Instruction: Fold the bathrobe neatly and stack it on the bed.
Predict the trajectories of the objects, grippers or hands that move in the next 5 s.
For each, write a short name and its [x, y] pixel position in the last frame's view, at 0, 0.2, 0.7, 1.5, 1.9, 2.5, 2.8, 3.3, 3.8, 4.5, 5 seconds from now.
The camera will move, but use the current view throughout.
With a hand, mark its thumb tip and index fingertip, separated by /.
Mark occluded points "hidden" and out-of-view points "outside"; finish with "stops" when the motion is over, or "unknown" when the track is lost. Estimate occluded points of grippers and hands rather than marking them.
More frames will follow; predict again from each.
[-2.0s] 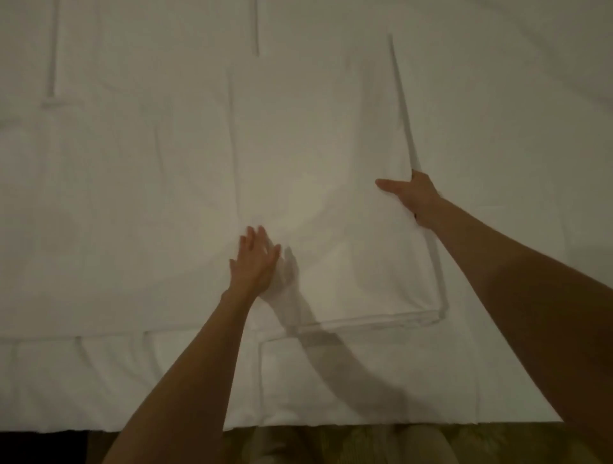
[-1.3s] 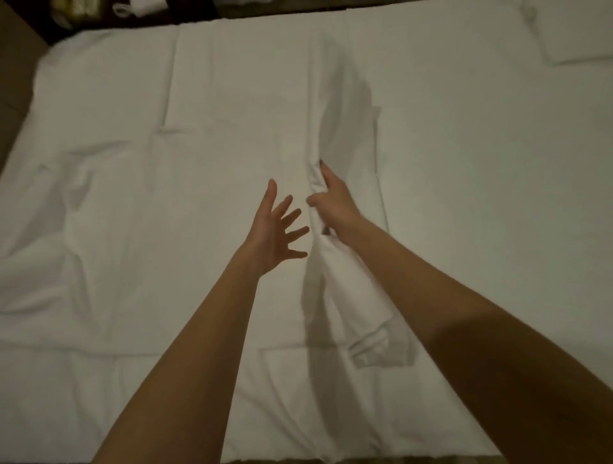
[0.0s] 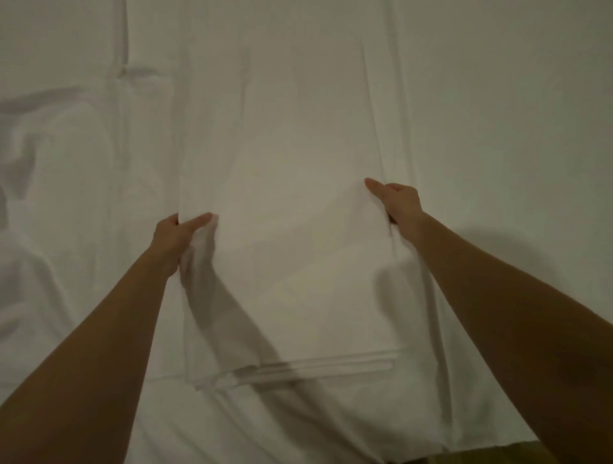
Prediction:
white folded cloth (bathrobe): [273, 220] [273, 220] [293, 220] [514, 207] [522, 197] [490, 181] [485, 172] [507, 183] [539, 190] [466, 225] [364, 235]
left hand: [214, 216]/[204, 221] [211, 218]/[202, 223] [226, 218]/[204, 222] [474, 202]/[447, 204] [469, 151]/[448, 162] [454, 79]/[434, 88] [448, 51]/[441, 57] [456, 146]/[447, 152] [526, 287]/[487, 285] [451, 315]/[446, 313] [283, 286]/[284, 289]
right hand: [361, 178]/[368, 193] [351, 184]/[358, 191] [366, 187]/[369, 182] outside/[610, 177] outside [591, 72]/[582, 84] [582, 36]/[588, 37] [592, 107]/[585, 126] outside outside [367, 242]/[363, 207]

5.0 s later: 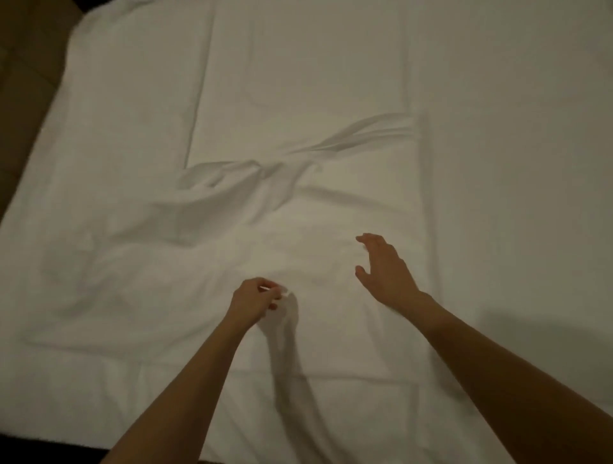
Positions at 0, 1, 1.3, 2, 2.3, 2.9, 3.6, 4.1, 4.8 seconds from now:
white folded cloth (bathrobe): [354, 258] [285, 266] [258, 262] [194, 213] [210, 217] [189, 194] [160, 179] stops
left hand: [281, 290]/[281, 293] [195, 258]/[183, 241] [167, 255]/[158, 236] [109, 124]/[91, 113] [146, 134]/[125, 103] [94, 132]/[104, 128] [84, 120]/[79, 108] [146, 159]/[144, 149] [81, 106]/[78, 97]
right hand: [356, 264]/[358, 235] [222, 219]/[217, 213] [205, 203]/[217, 206] [203, 105]/[208, 117] [200, 131]/[213, 128] [163, 133]/[168, 124] [131, 121]/[137, 117] [113, 111]/[119, 116] [142, 131]/[151, 132]

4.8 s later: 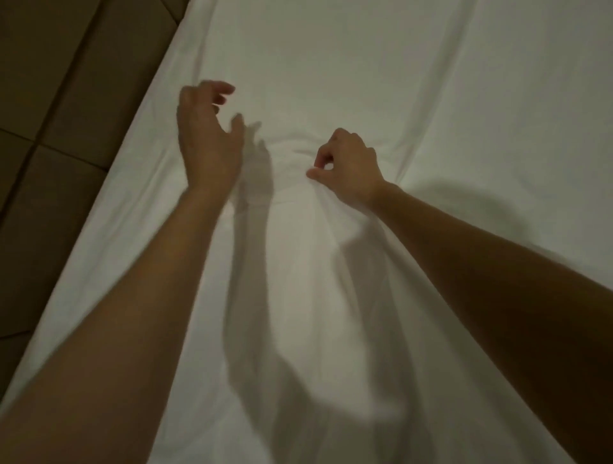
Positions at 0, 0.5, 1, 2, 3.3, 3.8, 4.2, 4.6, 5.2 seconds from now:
white folded cloth (bathrobe): [345, 306] [404, 352] [404, 352] [500, 398] [479, 377] [459, 359] [436, 347] [405, 334] [415, 356]
left hand: [233, 112]/[229, 91] [315, 206]/[301, 171] [504, 253]/[507, 204] [515, 237]/[506, 238] [572, 276]/[556, 258] [559, 231]/[547, 229] [508, 205]/[512, 195] [435, 172]/[426, 167] [467, 252]/[462, 199]
right hand: [305, 166]/[317, 168] [422, 236]/[420, 204] outside outside outside [602, 237]/[598, 240] [562, 223]/[570, 235] [515, 206]/[517, 212] [537, 257]/[581, 215]

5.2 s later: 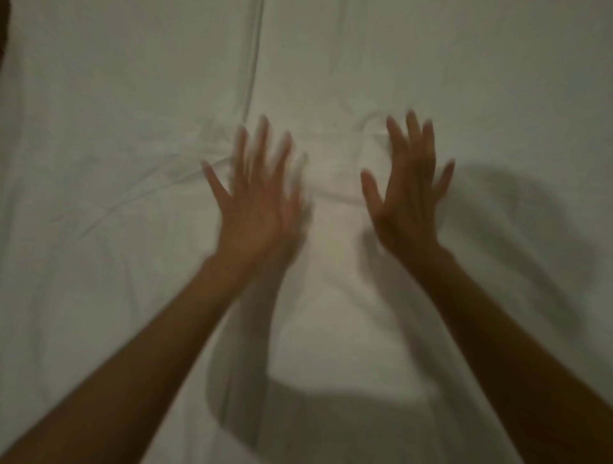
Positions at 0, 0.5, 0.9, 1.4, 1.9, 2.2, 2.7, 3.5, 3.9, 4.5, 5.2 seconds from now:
white folded cloth (bathrobe): [335, 301] [335, 301] [335, 301] [335, 301] [302, 300] [298, 303] [290, 306] [404, 246] [404, 246] outside outside
left hand: [298, 187]/[283, 140] [281, 214]/[257, 173] [235, 411]/[227, 362] outside/[136, 458] [33, 459]/[31, 438] [34, 461]/[45, 450] outside/[19, 458] outside outside outside outside
right hand: [363, 175]/[386, 125] [361, 201]/[383, 154] [363, 435]/[376, 385] outside outside/[113, 461] outside/[71, 445] outside/[31, 462] outside outside outside outside

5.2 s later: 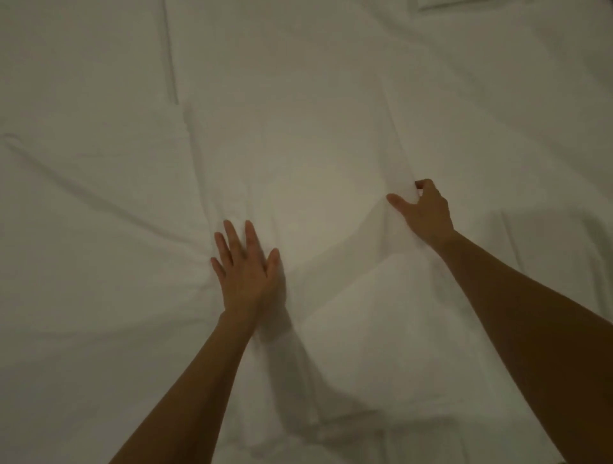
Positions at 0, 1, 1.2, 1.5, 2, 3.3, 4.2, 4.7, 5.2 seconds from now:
white folded cloth (bathrobe): [278, 263] [105, 258] [17, 324] [44, 307] [68, 304] [108, 263] [104, 285] [185, 289] [166, 298]
left hand: [271, 249]/[244, 222] outside/[108, 186] outside [11, 324]/[19, 333] [8, 392]/[24, 379] [29, 154]/[30, 160] [51, 311]/[49, 312] [146, 390]/[149, 388] [141, 428]/[131, 421]
right hand: [389, 193]/[410, 189] outside/[13, 96] outside [24, 382]/[61, 340] outside/[12, 436] [101, 190]/[108, 158] [197, 252]/[216, 241] [298, 286]/[307, 280] [264, 267]/[283, 254]

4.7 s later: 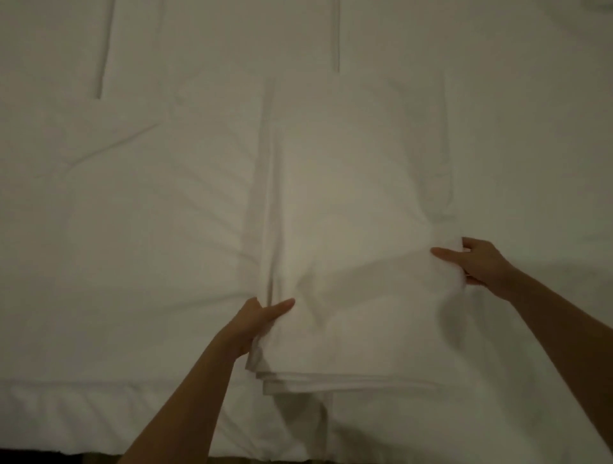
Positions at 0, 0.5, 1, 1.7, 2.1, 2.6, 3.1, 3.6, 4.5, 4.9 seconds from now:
white folded cloth (bathrobe): [330, 234] [321, 237] [217, 247] [171, 242] [176, 240] [187, 234] [184, 236] [193, 233] outside [32, 270]
left hand: [298, 306]/[286, 309] [285, 336]/[268, 331] [130, 191]/[201, 201] [101, 260]/[105, 255] [117, 285]/[121, 286] [137, 337]/[144, 328] [130, 378]/[138, 362] [125, 236]/[129, 243] outside outside
right hand: [433, 251]/[438, 248] [420, 225]/[429, 219] [158, 191]/[185, 140] [244, 230]/[280, 226] [232, 231]/[258, 233] [256, 298]/[272, 300] [252, 232]/[264, 238] [252, 209]/[264, 212] outside [87, 246]/[117, 234]

